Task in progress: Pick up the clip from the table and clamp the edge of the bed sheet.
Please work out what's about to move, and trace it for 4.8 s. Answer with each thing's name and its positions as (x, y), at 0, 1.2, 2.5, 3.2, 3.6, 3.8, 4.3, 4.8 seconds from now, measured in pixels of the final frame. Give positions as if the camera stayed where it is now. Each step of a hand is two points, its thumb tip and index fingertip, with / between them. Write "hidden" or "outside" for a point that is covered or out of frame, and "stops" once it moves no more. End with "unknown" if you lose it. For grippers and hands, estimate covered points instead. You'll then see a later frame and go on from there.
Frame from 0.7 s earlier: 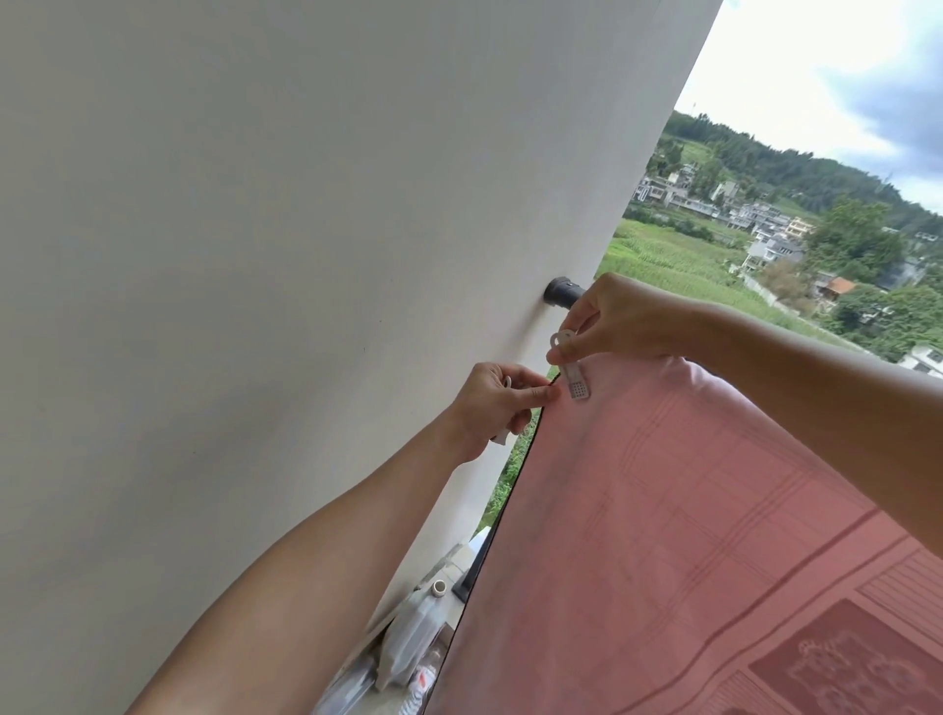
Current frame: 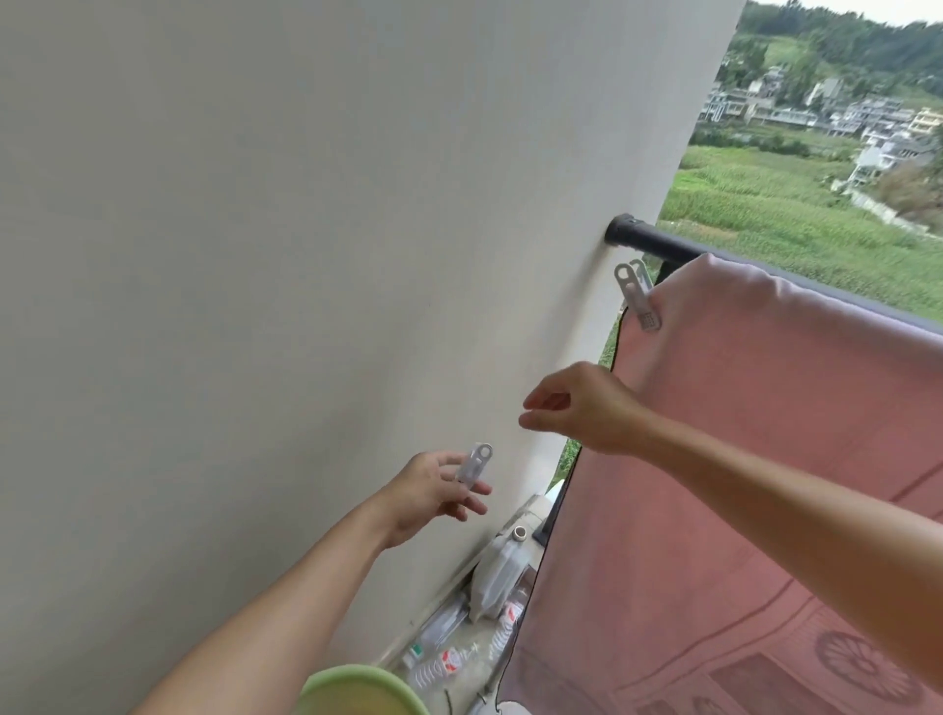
gray plastic clip: (473, 466) (637, 508) (535, 480) (545, 523) (546, 519) (546, 519) (546, 519) hidden
left hand: (470, 493)/(474, 469) (570, 481)/(571, 495) (553, 542)/(546, 549) (542, 542)/(539, 540) (509, 567)/(512, 556) (466, 587)/(471, 582) (528, 572)/(539, 577) outside/(940, 604)
right hand: (516, 420)/(527, 411) (641, 511)/(654, 510) (532, 485)/(533, 472) (535, 507)/(533, 496) (541, 520)/(532, 490) (522, 514)/(509, 498) (669, 606)/(661, 573) outside

